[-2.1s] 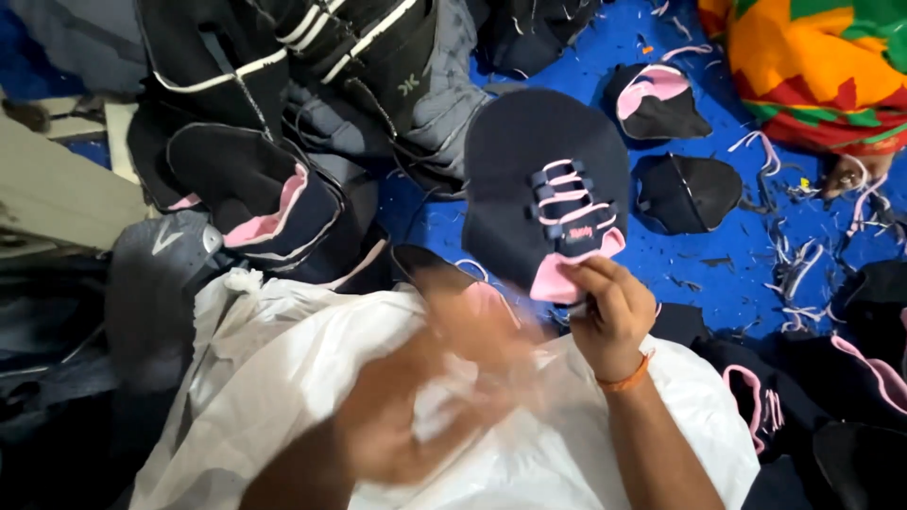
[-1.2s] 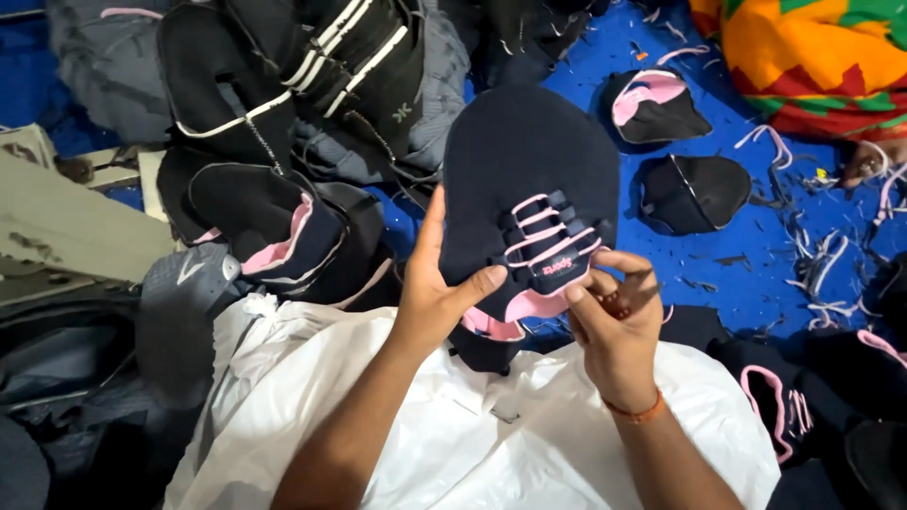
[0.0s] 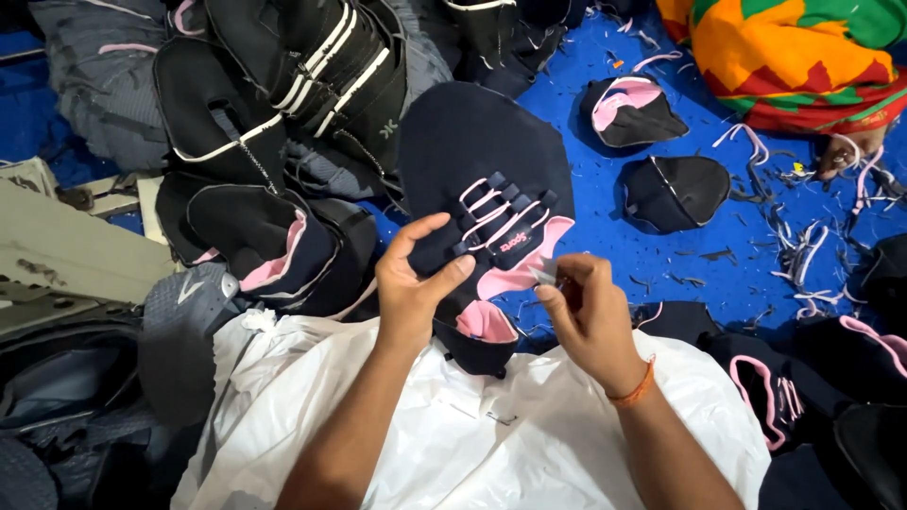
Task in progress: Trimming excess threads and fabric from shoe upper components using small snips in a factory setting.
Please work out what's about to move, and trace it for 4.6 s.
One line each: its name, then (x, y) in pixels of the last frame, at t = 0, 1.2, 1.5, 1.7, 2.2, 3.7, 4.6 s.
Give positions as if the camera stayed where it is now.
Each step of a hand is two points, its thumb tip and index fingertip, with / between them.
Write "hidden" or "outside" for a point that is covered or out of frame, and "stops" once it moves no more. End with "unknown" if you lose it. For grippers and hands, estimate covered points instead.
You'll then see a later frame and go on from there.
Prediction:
navy shoe upper with pink laces: (488, 201) (507, 212) (506, 212) (508, 215) (548, 261) (521, 242) (528, 234)
small metal thread snips: (556, 280) (559, 283) (563, 289) (561, 284) (644, 274) (657, 273) (609, 278)
left hand: (470, 262)/(449, 220) (483, 276)/(463, 229) (480, 275)/(463, 227) (483, 278)/(464, 229) (514, 317)/(489, 232) (508, 294)/(468, 223) (526, 296)/(481, 247)
right hand: (542, 288)/(564, 263) (547, 295)/(568, 275) (547, 299)/(569, 278) (549, 295)/(571, 277) (598, 290)/(606, 230) (603, 256)/(620, 252) (545, 280)/(580, 251)

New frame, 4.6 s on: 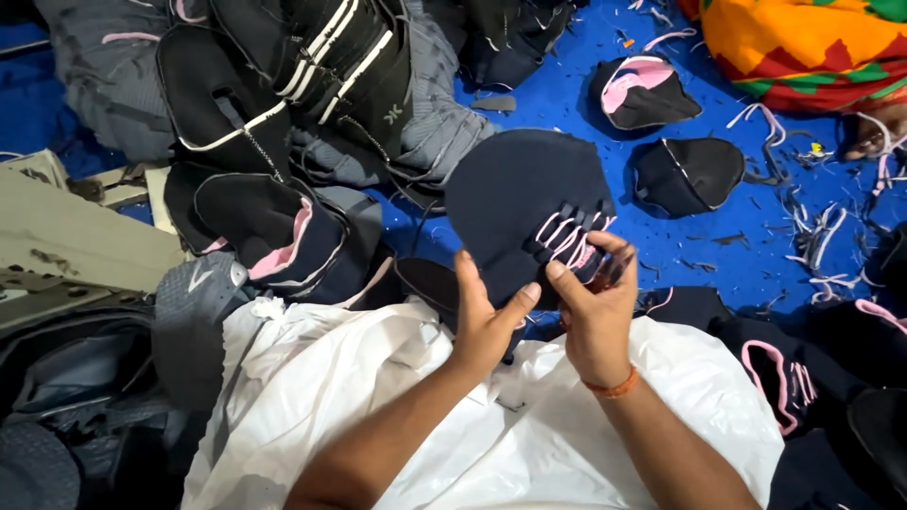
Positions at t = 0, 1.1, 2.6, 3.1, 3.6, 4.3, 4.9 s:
navy shoe upper with pink laces: (533, 221) (518, 242) (506, 239) (508, 243) (500, 244) stops
small metal thread snips: (615, 266) (605, 289) (570, 288) (562, 299) (551, 285) (559, 290) (569, 292)
left hand: (530, 284)/(485, 235) (497, 256)/(489, 247) (505, 268)/(498, 264) (503, 264)/(503, 262) (479, 252)/(473, 251) (488, 257)/(483, 255) (512, 273)/(500, 280)
right hand: (549, 268)/(586, 240) (538, 290)/(573, 257) (522, 289)/(549, 258) (512, 298)/(537, 266) (512, 288)/(533, 267) (521, 287)/(545, 272) (538, 279)/(549, 273)

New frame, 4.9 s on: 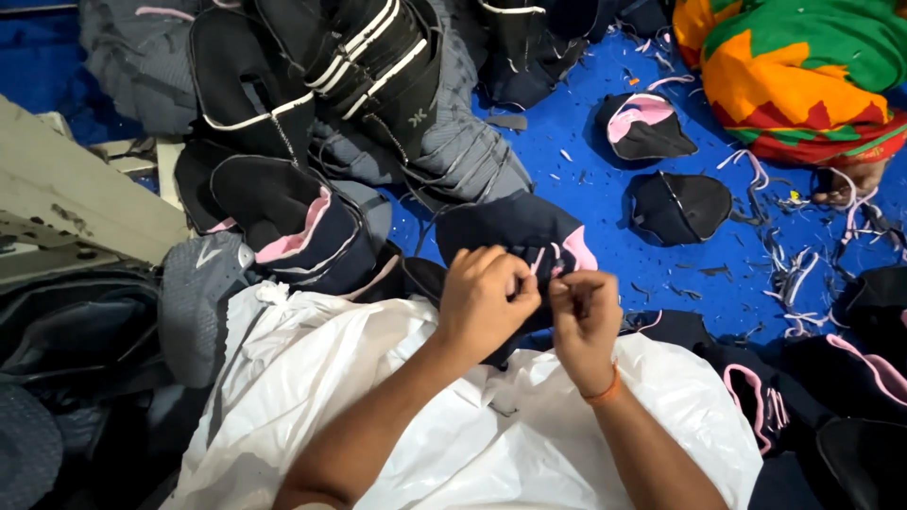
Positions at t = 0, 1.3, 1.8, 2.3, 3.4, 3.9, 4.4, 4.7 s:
small metal thread snips: (582, 305) (598, 297) (597, 301) (597, 305) (593, 303) (598, 302) (602, 301) (615, 294)
left hand: (532, 279)/(520, 284) (541, 287)/(537, 279) (536, 288)/(531, 282) (535, 273)/(528, 264) (526, 269)/(529, 255) (508, 254)/(502, 242) (486, 239)/(483, 238) (523, 266)/(513, 257)
right hand: (552, 289)/(564, 284) (568, 276)/(580, 267) (567, 281)/(578, 269) (569, 285)/(581, 275) (563, 285)/(573, 278) (572, 286)/(582, 279) (559, 287)/(583, 278) (573, 276)/(598, 271)

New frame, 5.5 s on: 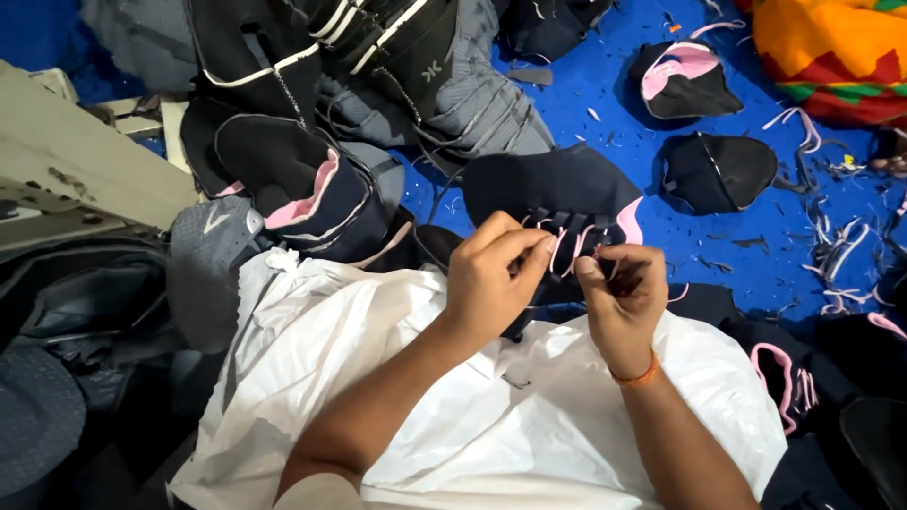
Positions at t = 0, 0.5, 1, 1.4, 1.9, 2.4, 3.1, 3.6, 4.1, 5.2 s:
left hand: (554, 244)/(546, 240) (555, 251)/(550, 240) (541, 242)/(538, 231) (531, 240)/(533, 226) (523, 227)/(521, 210) (523, 227)/(527, 214) (491, 208)/(486, 204) (535, 234)/(526, 229) (548, 244)/(538, 235) (546, 248)/(539, 246)

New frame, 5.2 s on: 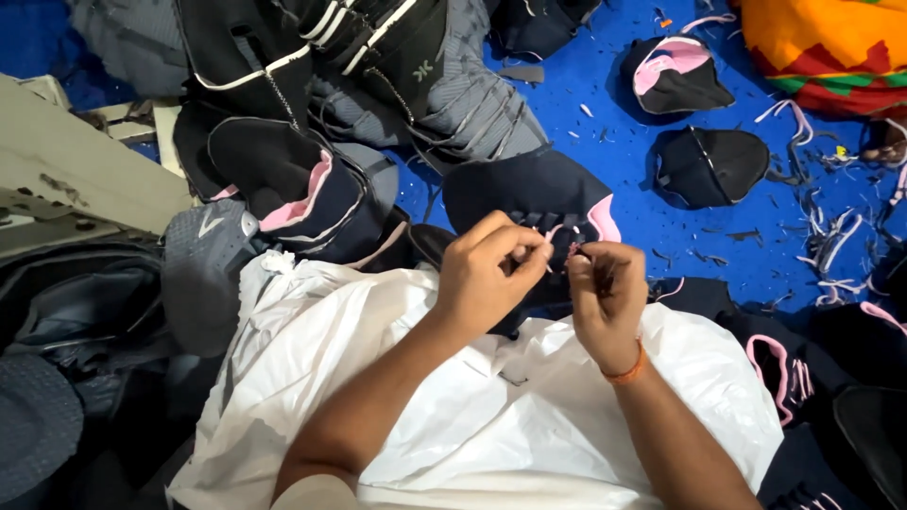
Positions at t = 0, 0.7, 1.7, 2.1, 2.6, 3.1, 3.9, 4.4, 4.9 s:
navy shoe upper with pink laces: (536, 221) (543, 244) (537, 223) (545, 208) (550, 250) (530, 304) (546, 278) (585, 244) (585, 241)
small metal thread snips: (608, 278) (650, 267) (641, 261) (652, 263) (638, 258) (598, 264) hidden hidden hidden
left hand: (538, 244)/(530, 242) (516, 233)/(498, 174) (494, 227)/(492, 199) (520, 250)/(523, 206) (517, 263)/(519, 219) (533, 309)/(550, 277) (512, 257)/(518, 206) (566, 299)/(560, 286) (559, 288)/(565, 268)
right hand: (576, 260)/(590, 252) (602, 256)/(627, 222) (592, 258)/(616, 209) (602, 249)/(631, 205) (606, 251)/(628, 211) (577, 269)/(563, 267) (590, 284)/(585, 251) (610, 269)/(619, 241) (616, 264)/(625, 237)

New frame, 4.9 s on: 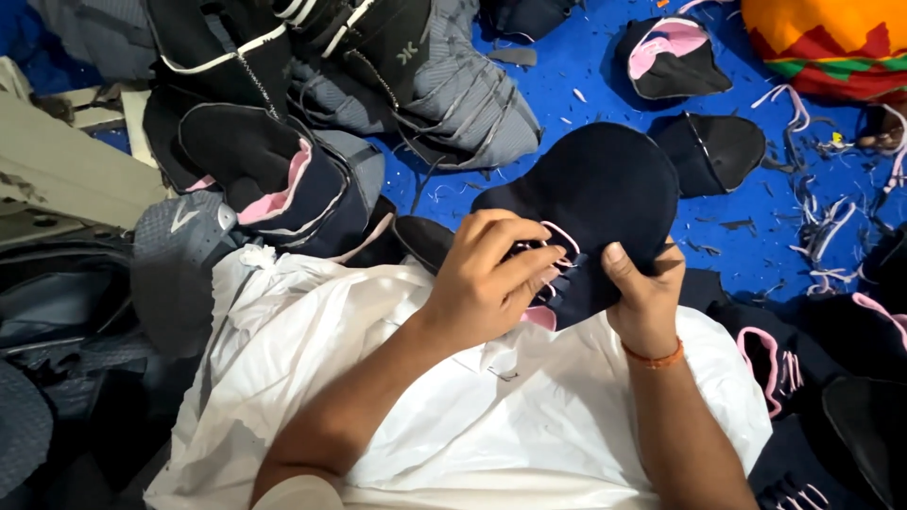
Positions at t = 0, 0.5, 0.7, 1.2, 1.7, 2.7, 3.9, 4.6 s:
navy shoe upper with pink laces: (581, 227) (572, 222) (571, 224) (573, 253) (563, 264) (590, 237) (566, 169) (589, 166)
small metal thread snips: hidden hidden hidden hidden (635, 245) (681, 242) (660, 229) (584, 239)
left hand: (556, 276)/(562, 255) (552, 267)/(551, 253) (545, 267)/(542, 263) (512, 250)/(506, 186) (531, 271)/(548, 234) (513, 228)/(502, 198) (487, 216)/(488, 180) (517, 225)/(516, 190)
right hand: (611, 250)/(621, 223) (599, 251)/(605, 229) (601, 248)/(607, 224) (632, 250)/(640, 208) (606, 253)/(580, 228) (640, 228)/(642, 182) (627, 231)/(648, 218) (577, 252)/(625, 216)

